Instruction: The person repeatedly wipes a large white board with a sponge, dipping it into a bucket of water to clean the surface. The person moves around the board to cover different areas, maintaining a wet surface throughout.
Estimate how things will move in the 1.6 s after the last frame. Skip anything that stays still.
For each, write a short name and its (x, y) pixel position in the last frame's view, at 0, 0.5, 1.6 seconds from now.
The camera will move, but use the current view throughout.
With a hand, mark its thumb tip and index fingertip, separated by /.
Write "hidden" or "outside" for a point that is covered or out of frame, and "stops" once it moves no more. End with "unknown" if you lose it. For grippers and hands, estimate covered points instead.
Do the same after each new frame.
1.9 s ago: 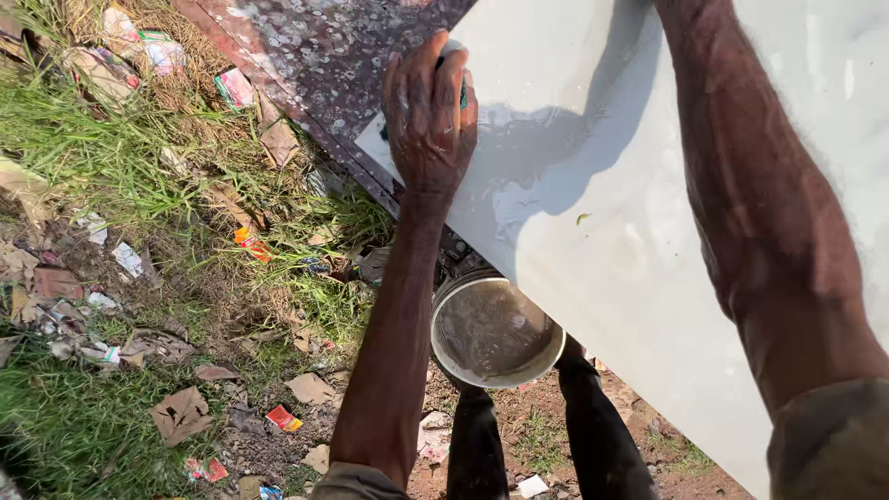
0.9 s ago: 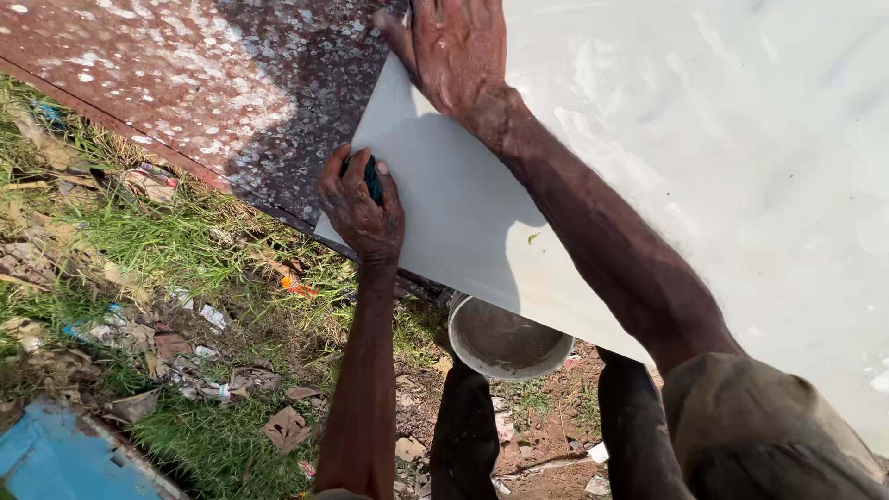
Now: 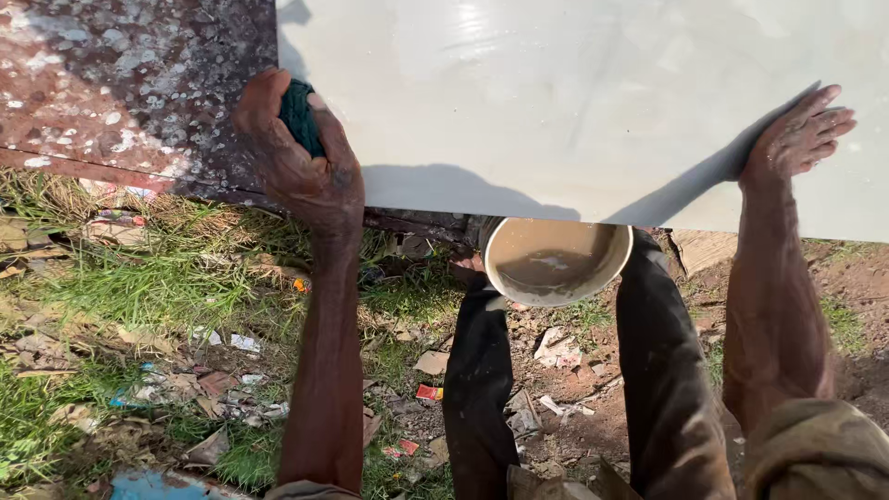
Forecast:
dark green sponge cloth: (297, 115) (273, 106) (296, 100)
left hand: (309, 102)/(289, 82) (286, 90)/(260, 73) (313, 76)/(290, 47)
right hand: (730, 48)/(807, 16) (765, 139)/(830, 137) (773, 36)/(835, 1)

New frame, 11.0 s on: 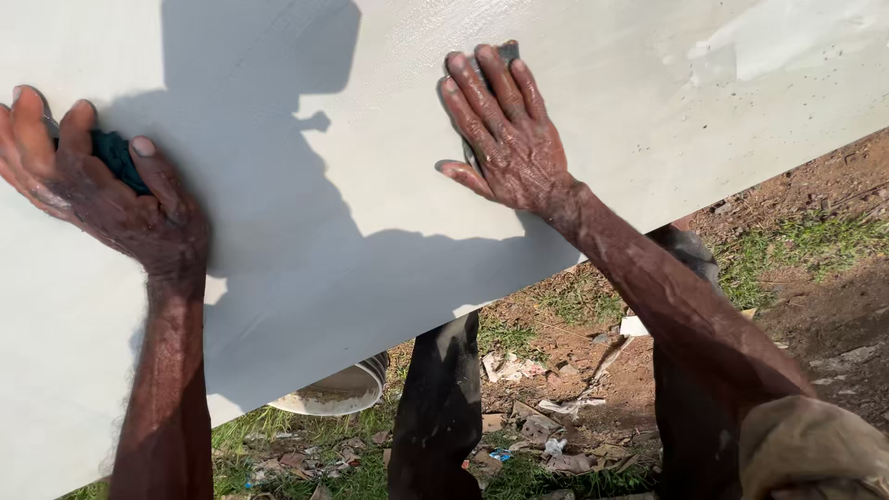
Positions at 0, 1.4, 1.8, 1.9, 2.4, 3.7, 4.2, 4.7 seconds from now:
dark green sponge cloth: (113, 157) (200, 136) (364, 79) (380, 81) (385, 84) (405, 87) (392, 99) (373, 79)
small dark gray sanding pad: (497, 65) (514, 196) (641, 164) (677, 155) (835, 41) outside outside hidden
left hand: (133, 133)/(83, 99) (247, 125)/(223, 83) (388, 63)/(369, 22) (398, 59)/(340, 40) (409, 48)/(383, 5) (431, 53)/(389, 11) (415, 72)/(378, 36) (395, 58)/(350, 22)
right hand: (480, 154)/(504, 83) (449, 242)/(477, 182) (791, 103)/(874, 82) (577, 184)/(643, 139) (727, 59)/(822, 18) (416, 23)/outside outside outside

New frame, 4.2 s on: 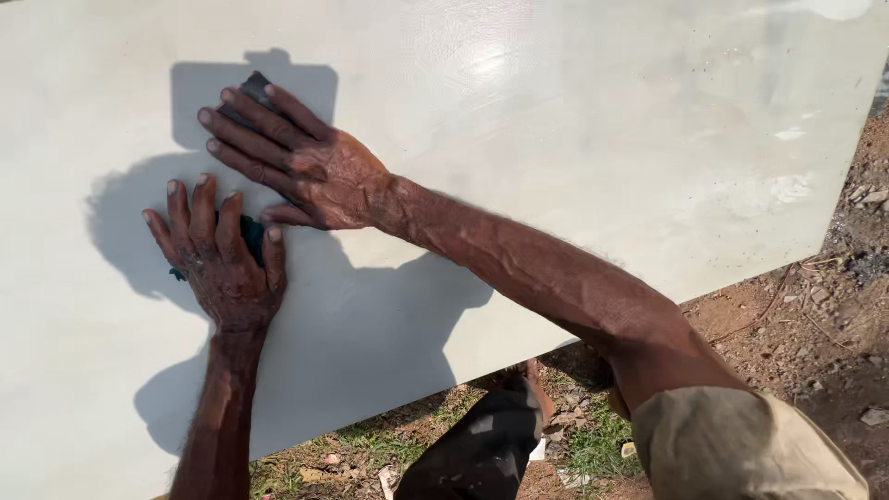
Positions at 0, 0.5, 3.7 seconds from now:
dark green sponge cloth: (247, 237) (227, 222) (212, 193)
small dark gray sanding pad: (250, 96) hidden (727, 123)
left hand: (275, 217)/(240, 188) (250, 208)/(211, 177) (235, 187)/(205, 156)
right hand: (286, 163)/(270, 72) (459, 74)/outside (639, 143)/(692, 100)

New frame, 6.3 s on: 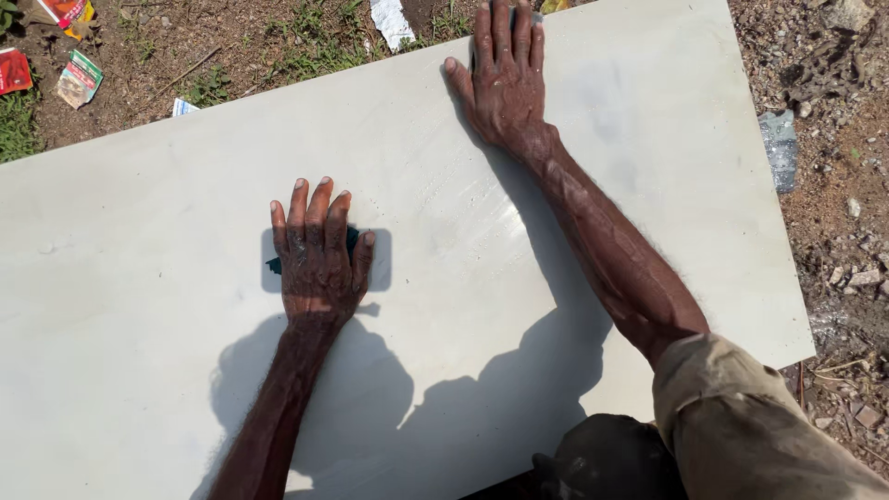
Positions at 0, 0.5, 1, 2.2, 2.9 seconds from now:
dark green sponge cloth: (342, 243) (346, 240) (346, 240) (139, 363) (139, 362)
small dark gray sanding pad: (522, 22) hidden hidden (747, 97) (577, 165)
left hand: (369, 232)/(343, 194) (368, 233)/(342, 197) (374, 229)/(349, 194) (160, 349)/(137, 332) (151, 349)/(130, 329)
right hand: (443, 67)/(478, 7) (519, 21)/outside (609, 17)/outside (661, 56)/(720, 32) (507, 204)/(546, 150)

